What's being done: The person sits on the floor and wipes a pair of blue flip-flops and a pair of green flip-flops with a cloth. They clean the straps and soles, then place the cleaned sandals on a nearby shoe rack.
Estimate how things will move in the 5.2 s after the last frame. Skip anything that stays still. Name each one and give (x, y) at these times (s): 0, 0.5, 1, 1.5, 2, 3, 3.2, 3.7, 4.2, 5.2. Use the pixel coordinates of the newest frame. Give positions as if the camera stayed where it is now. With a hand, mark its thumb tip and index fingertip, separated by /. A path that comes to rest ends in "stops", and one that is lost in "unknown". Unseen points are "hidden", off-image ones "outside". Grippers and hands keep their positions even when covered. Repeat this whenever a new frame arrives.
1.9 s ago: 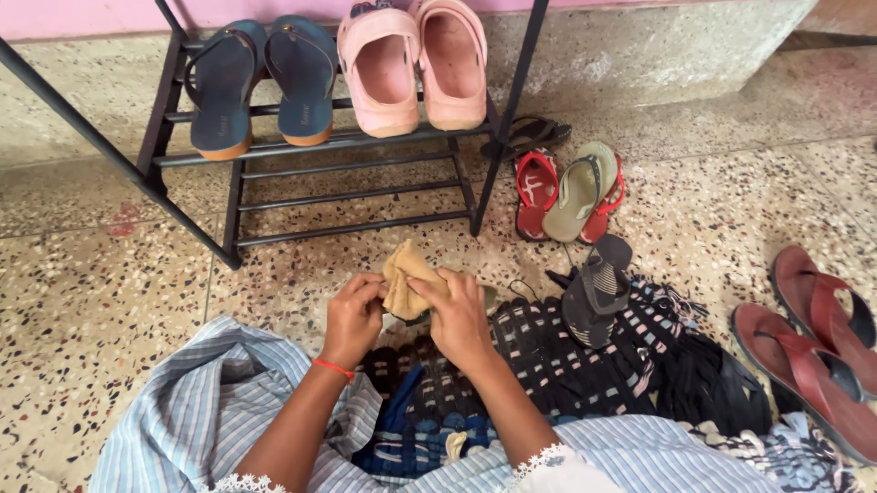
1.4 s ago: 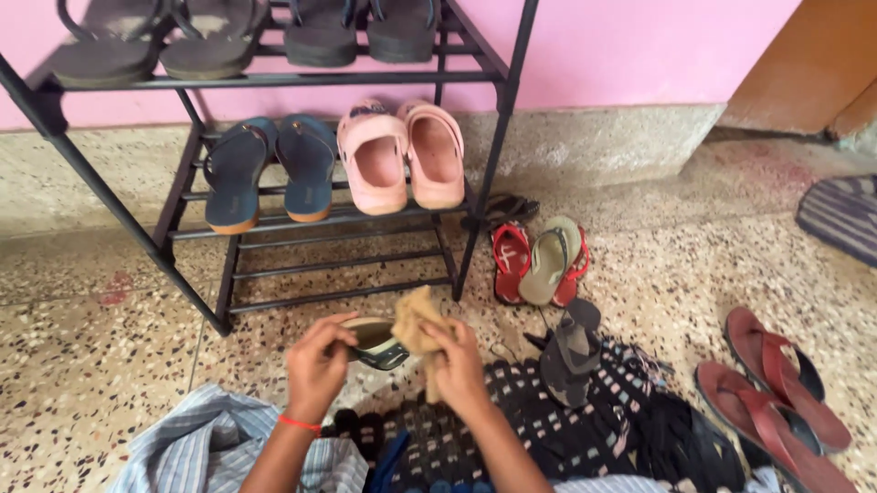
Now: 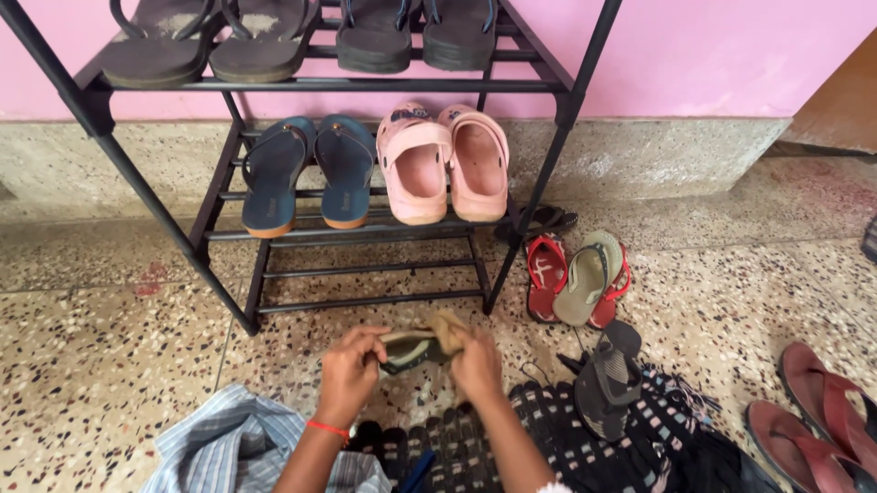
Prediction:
tan cloth: (447, 333) (435, 349) (488, 378) (519, 440) stops
green flip-flop: (408, 351) (410, 372) (415, 380) (359, 337) (319, 18) outside outside outside outside outside
left hand: (369, 351)/(380, 355) (371, 370)/(379, 379) (357, 368)/(362, 377) (266, 280)/(243, 253) (403, 277)/(280, 57) outside outside outside outside outside
right hand: (464, 357)/(452, 328) (460, 368)/(440, 344) (470, 364)/(483, 334) (439, 384)/(436, 348) (403, 173)/(386, 133) outside outside outside outside outside

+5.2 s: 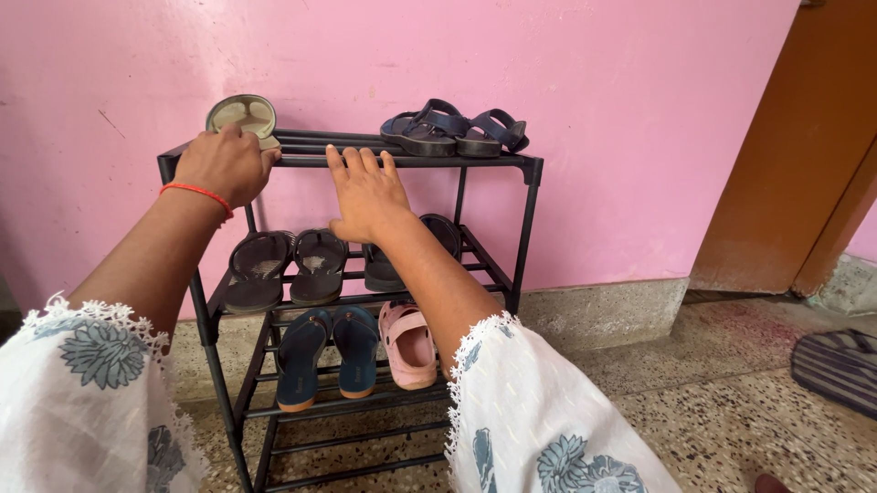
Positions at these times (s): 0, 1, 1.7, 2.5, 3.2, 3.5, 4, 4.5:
green flip-flop: (581, 415) (581, 415) (581, 415) (581, 415) (581, 415) (581, 415) (575, 391) (575, 394)
left hand: (276, 152)/(245, 160) (267, 145)/(249, 141) (301, 237)/(274, 164) (431, 426)/(425, 355) outside/(517, 470) outside/(529, 487) outside/(526, 476) outside/(515, 475)
right hand: (336, 229)/(335, 145) (342, 228)/(335, 145) (337, 251)/(334, 163) (452, 425)/(430, 355) outside/(519, 457) outside/(540, 454) (563, 445)/(560, 420) (565, 440)/(565, 435)

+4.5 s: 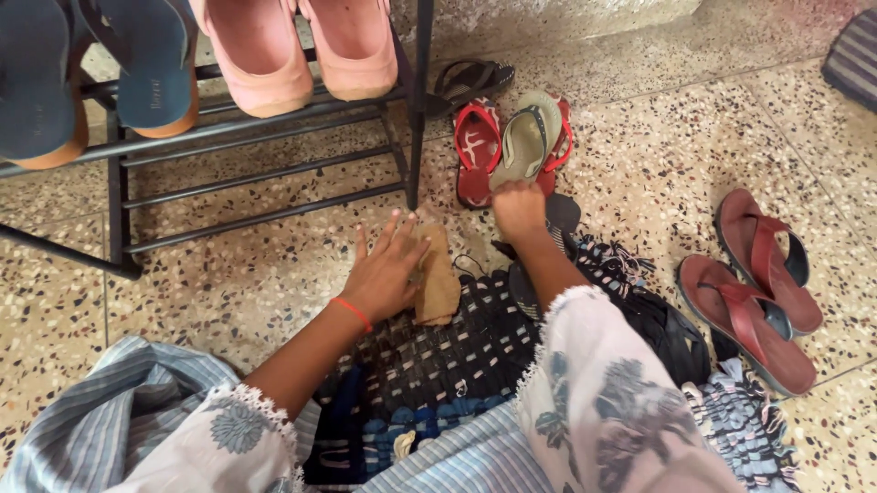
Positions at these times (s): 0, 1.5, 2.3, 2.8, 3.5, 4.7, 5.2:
tan cloth: (436, 278) (399, 294) (379, 336) (477, 392) (469, 395) (384, 344) (389, 388)
green flip-flop: (526, 142) (351, 334) (327, 307) (352, 335) (359, 325) (351, 311) (360, 318)
left hand: (418, 287)/(428, 239) (349, 340)/(350, 308) (362, 327)/(357, 326) (343, 341)/(331, 290) (356, 342)/(348, 292) (348, 349)/(348, 294) (350, 346)/(344, 285)
right hand: (504, 197)/(505, 192) (412, 335)/(413, 303) (379, 320)/(359, 305) (467, 376)/(445, 375) (425, 380)/(412, 374) (396, 348)/(363, 333) (408, 392)/(372, 381)

